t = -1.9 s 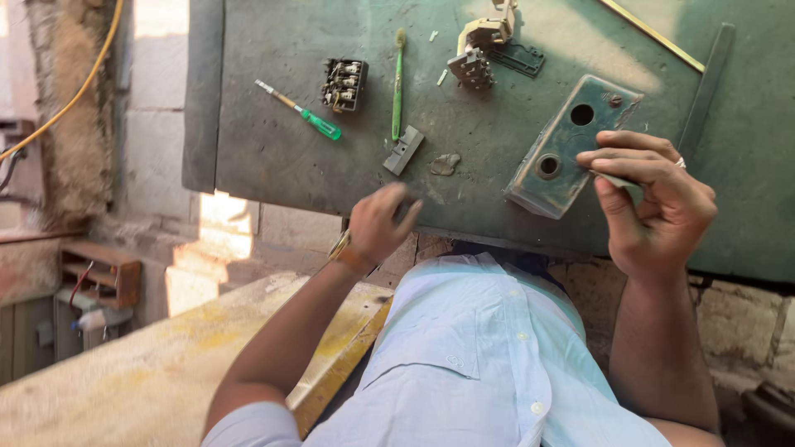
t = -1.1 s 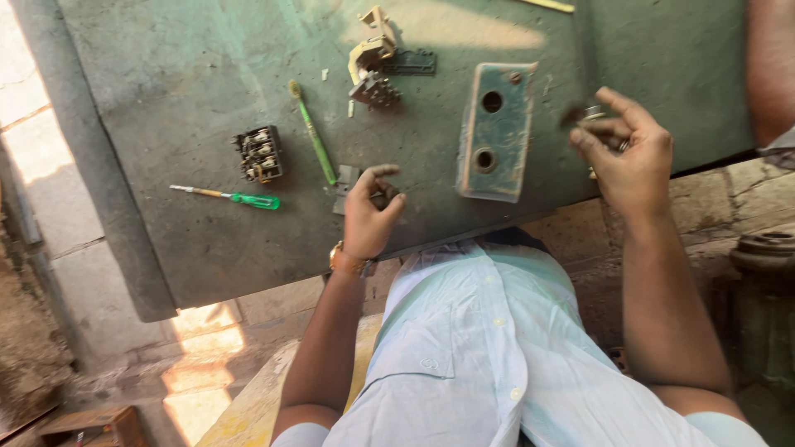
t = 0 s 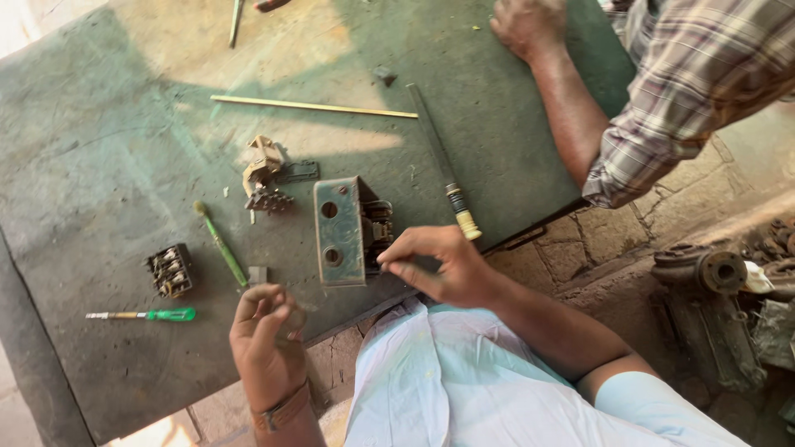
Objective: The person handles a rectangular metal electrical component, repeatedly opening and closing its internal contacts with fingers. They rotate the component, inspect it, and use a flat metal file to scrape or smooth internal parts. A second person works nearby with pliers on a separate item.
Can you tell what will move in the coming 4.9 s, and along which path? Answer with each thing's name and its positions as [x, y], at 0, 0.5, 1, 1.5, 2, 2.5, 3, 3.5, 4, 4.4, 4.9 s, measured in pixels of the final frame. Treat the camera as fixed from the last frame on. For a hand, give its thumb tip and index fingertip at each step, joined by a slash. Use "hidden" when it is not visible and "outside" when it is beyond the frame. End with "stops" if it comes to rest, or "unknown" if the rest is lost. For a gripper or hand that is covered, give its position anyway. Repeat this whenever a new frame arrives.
blue metal switch box: [347, 231] [347, 231] [347, 231] [347, 231] [362, 218] [369, 214] [364, 203] [361, 216] stops
dark brown sandpaper piece: [293, 319] [342, 304] [411, 255] [438, 232] [410, 212] [424, 195] [424, 187] [404, 199] [389, 202] stops
left hand: [283, 309]/[274, 289] [342, 316]/[327, 292] [403, 273]/[385, 250] [383, 223]/[357, 168] [384, 213]/[350, 168] [389, 208]/[353, 163] [392, 201]/[356, 158] [381, 212]/[350, 167] stops
right hand: [395, 269]/[386, 263] [402, 285]/[391, 276] [426, 259]/[409, 241] [449, 228]/[440, 222] [403, 219]/[404, 212] [401, 201]/[401, 201] [399, 195]/[392, 190] [391, 207]/[386, 203] [387, 212]/[382, 199] [383, 213]/[385, 180] [381, 210]/[381, 187]

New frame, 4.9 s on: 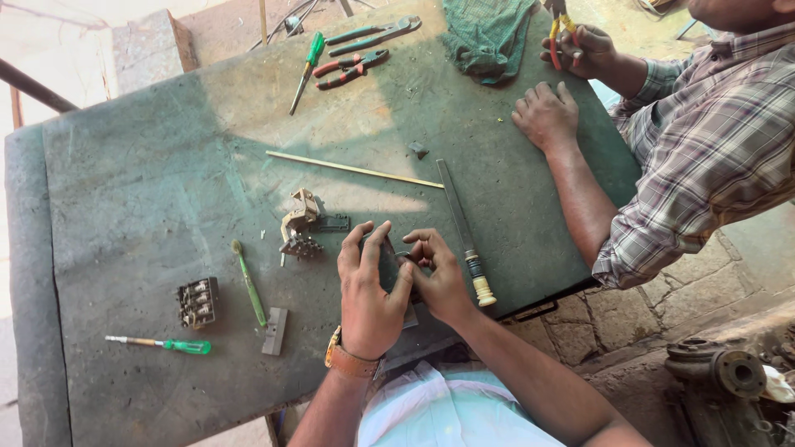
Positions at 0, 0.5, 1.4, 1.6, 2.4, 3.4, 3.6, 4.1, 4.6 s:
blue metal switch box: [391, 273] [394, 273] [392, 277] [401, 285] [412, 298] [389, 287] [397, 286] stops
dark brown sandpaper piece: [407, 258] [402, 259] [404, 259] [412, 266] [567, 180] hidden hidden hidden hidden
left hand: [405, 268]/[385, 224] [404, 267]/[385, 225] [404, 268]/[384, 225] [412, 275]/[392, 230] [420, 272]/[403, 240] [426, 281]/[417, 241] [429, 279]/[420, 242] [425, 283]/[410, 244] [420, 286]/[402, 245]
right hand: [404, 267]/[407, 245] [402, 265]/[411, 241] [406, 266]/[410, 254] [414, 269]/[414, 266] [562, 178]/[561, 182] [417, 286]/[413, 272] [418, 284]/[414, 264] [412, 296]/[412, 282] [407, 293]/[403, 276]

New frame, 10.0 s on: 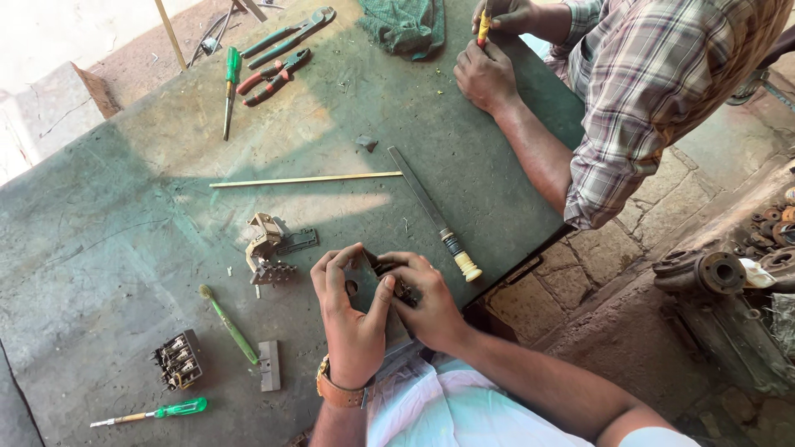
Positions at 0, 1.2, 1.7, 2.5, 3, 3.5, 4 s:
blue metal switch box: [368, 298] [376, 290] [375, 299] [379, 290] [392, 285] [384, 289] [384, 292]
left hand: [390, 279]/[360, 246] [396, 279]/[367, 243] [394, 290]/[364, 248] [398, 278]/[363, 240] [398, 273]/[370, 234] [403, 280]/[392, 246] [402, 283]/[395, 251]
right hand: [383, 290]/[381, 274] [390, 286]/[382, 264] [393, 295]/[379, 279] [403, 287]/[397, 277] [395, 287]/[386, 270] [388, 291]/[384, 274] [390, 293]/[385, 274]

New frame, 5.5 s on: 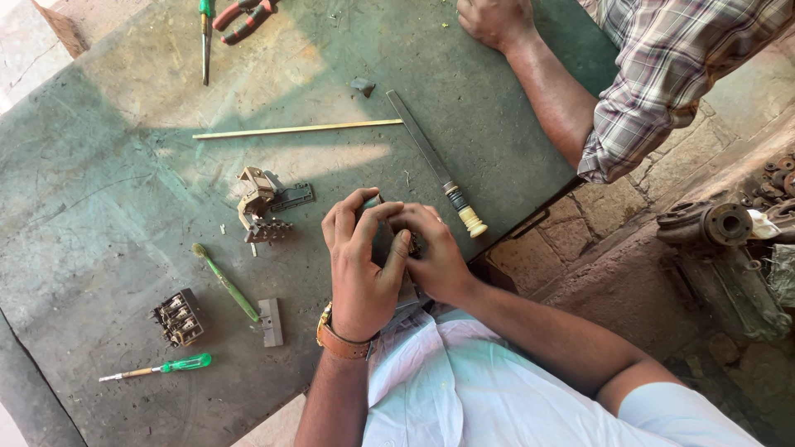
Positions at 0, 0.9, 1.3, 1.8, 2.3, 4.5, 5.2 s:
blue metal switch box: [385, 251] [393, 246] [412, 211] [412, 199] [391, 247] stops
left hand: [405, 239]/[398, 209] [409, 239]/[403, 210] [434, 211]/[422, 187] [436, 206]/[426, 182] [407, 238]/[401, 207] unknown
right hand: [394, 248]/[389, 223] [406, 243]/[398, 222] [404, 210]/[398, 181] [413, 214]/[404, 182] [405, 250]/[401, 226] [394, 248]/[392, 227] [395, 249]/[394, 228]

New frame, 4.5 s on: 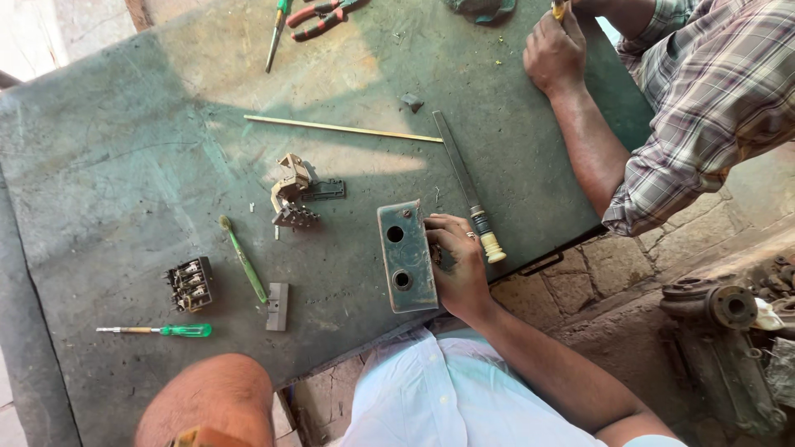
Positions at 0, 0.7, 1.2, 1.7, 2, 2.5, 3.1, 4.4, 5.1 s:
blue metal switch box: [407, 257] [407, 257] [403, 259] [414, 250] [412, 247] [410, 257] [418, 250] [435, 234] [434, 239]
right hand: [415, 256]/[416, 236] [415, 257]/[418, 237] [416, 257]/[415, 234] [417, 252]/[417, 233] [423, 258]/[419, 239] [422, 255]/[423, 236] [423, 253]/[429, 230] [437, 236]/[444, 218] [435, 241]/[441, 223]

